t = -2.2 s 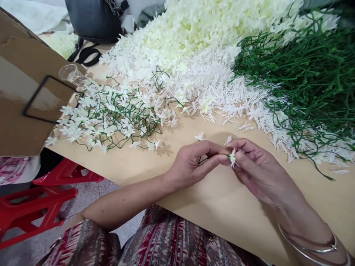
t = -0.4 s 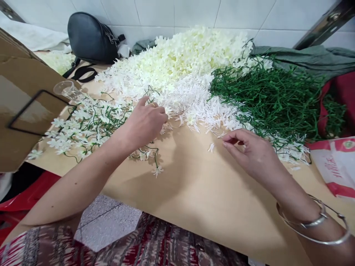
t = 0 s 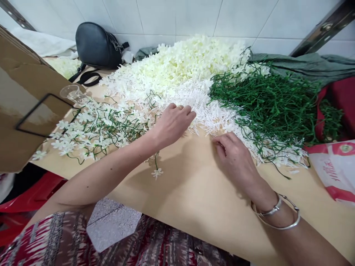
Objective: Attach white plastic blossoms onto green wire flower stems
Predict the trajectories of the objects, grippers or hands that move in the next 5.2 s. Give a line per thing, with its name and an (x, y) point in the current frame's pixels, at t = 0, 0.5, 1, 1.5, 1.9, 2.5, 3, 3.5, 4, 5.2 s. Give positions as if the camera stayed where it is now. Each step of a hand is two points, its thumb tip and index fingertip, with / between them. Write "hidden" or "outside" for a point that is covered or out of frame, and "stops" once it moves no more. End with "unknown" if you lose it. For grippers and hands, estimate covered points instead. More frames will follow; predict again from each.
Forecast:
white plastic stamen piece: (214, 140) (226, 136) (224, 136) (219, 136) (217, 137) (212, 139) (212, 140) (210, 142) (212, 141) hidden
white plastic blossom: hidden hidden (196, 126) (202, 150) (183, 125) (203, 136) (208, 139) (208, 142) (210, 142) (213, 139)
left hand: (182, 121)/(188, 121) (182, 119)/(187, 121) (202, 135)/(200, 125) (212, 158)/(206, 141) (195, 138)/(190, 120) (216, 142)/(211, 135) (212, 142)/(209, 136) (211, 146)/(208, 140) (213, 142)/(215, 140) (217, 147)/(213, 138)
right hand: (218, 144)/(210, 146) (226, 136)/(223, 134) (224, 136)/(223, 133) (221, 137)/(221, 134) (218, 139)/(218, 137) (212, 141)/(214, 139) (211, 141)/(218, 139) (211, 145)/(215, 145) (213, 144)/(217, 142) (213, 142)/(221, 141)

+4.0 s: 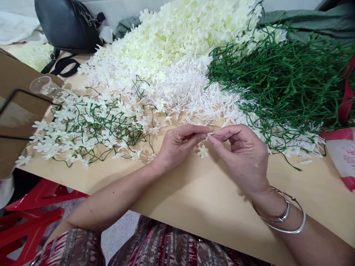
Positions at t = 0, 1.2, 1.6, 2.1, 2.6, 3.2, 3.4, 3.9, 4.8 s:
white plastic blossom: (209, 136) (211, 133) (210, 133) (210, 130) (213, 132) (214, 134) (213, 137) (216, 131) (214, 131)
left hand: (211, 137)/(214, 134) (216, 143)/(212, 132) (211, 137)/(208, 130) (209, 136)/(207, 129) (212, 138)/(209, 132) (212, 140)/(209, 132) (214, 138)/(209, 134) (209, 135)/(206, 133) (198, 144)/(202, 145)
right hand: (211, 138)/(216, 137) (212, 136)/(222, 135) (210, 136)/(221, 133) (213, 135)/(222, 134) (211, 136)/(221, 134) (213, 135)/(214, 136) (211, 136)/(213, 139) (216, 131)/(222, 136) (218, 129)/(216, 131)

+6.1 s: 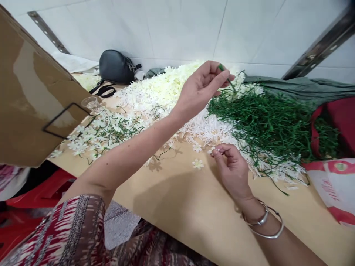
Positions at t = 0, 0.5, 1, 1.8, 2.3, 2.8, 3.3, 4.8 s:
white plastic blossom: (212, 151) (213, 151) (222, 147) (212, 157) (216, 150) (212, 154) (212, 157) (210, 154)
green wire stem: (226, 76) (169, 138) (199, 139) (189, 151) (193, 156) (194, 161) (195, 164) (195, 165)
left hand: (227, 76)/(224, 84) (164, 125)/(165, 134) (193, 127)/(192, 136) (203, 142)/(199, 150) (207, 150)/(203, 151) (210, 154)/(204, 156) stops
right hand: (214, 151)/(214, 151) (215, 150)/(217, 150) (223, 145)/(225, 145) (208, 157)/(210, 159) (213, 148)/(214, 149) (210, 153)/(211, 153) (208, 156)/(211, 158) (209, 154)/(212, 149)

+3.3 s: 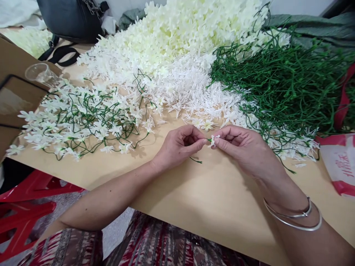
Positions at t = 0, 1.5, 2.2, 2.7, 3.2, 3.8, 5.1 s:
white plastic blossom: (214, 140) (212, 137) (211, 140) (214, 144) (214, 152) stops
white plastic blossom: (208, 125) (208, 125) (208, 125) (208, 125) (203, 128) (200, 125) (212, 133)
green wire stem: (193, 150) (192, 152) (195, 151) (199, 153) (191, 159) stops
white plastic stamen piece: hidden hidden hidden hidden (209, 126) (213, 130) (214, 133)
left hand: (213, 141)/(202, 145) (214, 139)/(203, 142) (214, 142)/(205, 144) (211, 147)/(206, 150) (205, 135)/(204, 128) (200, 126)/(193, 128) (205, 137)/(207, 136)
right hand: (209, 140)/(212, 141) (211, 137)/(213, 130) (206, 140)/(213, 140) (217, 130)/(219, 129) (212, 132)/(201, 132) (216, 130)/(212, 135) (210, 134)/(217, 125)

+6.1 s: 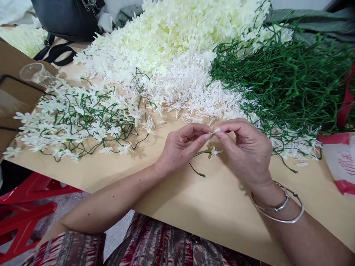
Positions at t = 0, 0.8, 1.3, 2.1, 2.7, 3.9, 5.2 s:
white plastic blossom: (215, 152) (219, 165) (205, 168) (208, 171) (214, 168) (212, 165) hidden
white plastic blossom: (216, 132) (233, 126) (216, 139) (212, 139) (209, 137) (210, 132) hidden
green wire stem: (191, 160) (205, 154) (195, 154) (194, 157) (194, 155) (191, 150) hidden
left hand: (213, 137)/(211, 133) (218, 145)/(211, 147) (214, 138)/(206, 140) (214, 140)/(205, 144) (210, 135)/(203, 140) (208, 131)/(200, 135) (199, 130)/(202, 132)
right hand: (218, 130)/(216, 133) (229, 125)/(231, 124) (211, 138)/(213, 138) (207, 142)/(212, 143) (205, 139)/(210, 140) (215, 132)/(214, 122) (212, 130)/(209, 127)

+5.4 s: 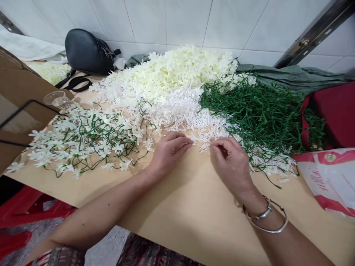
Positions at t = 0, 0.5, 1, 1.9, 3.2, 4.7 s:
white plastic blossom: (192, 140) (197, 152) (197, 154) (189, 168) (189, 168) (195, 152)
white plastic stamen piece: (211, 146) (201, 151) (201, 153) hidden (209, 147) (201, 152)
green wire stem: hidden hidden hidden hidden (190, 144) (186, 179)
left hand: (190, 144)/(193, 145) (198, 151)/(198, 152) (196, 151)/(194, 152) (223, 109)/(224, 109) (191, 142)/(186, 144) (190, 152)/(194, 154)
right hand: (213, 146)/(209, 147) (199, 155)/(197, 146) (198, 157)/(201, 161) (205, 147)/(203, 151) (208, 148)/(213, 147) (204, 154)/(203, 155)

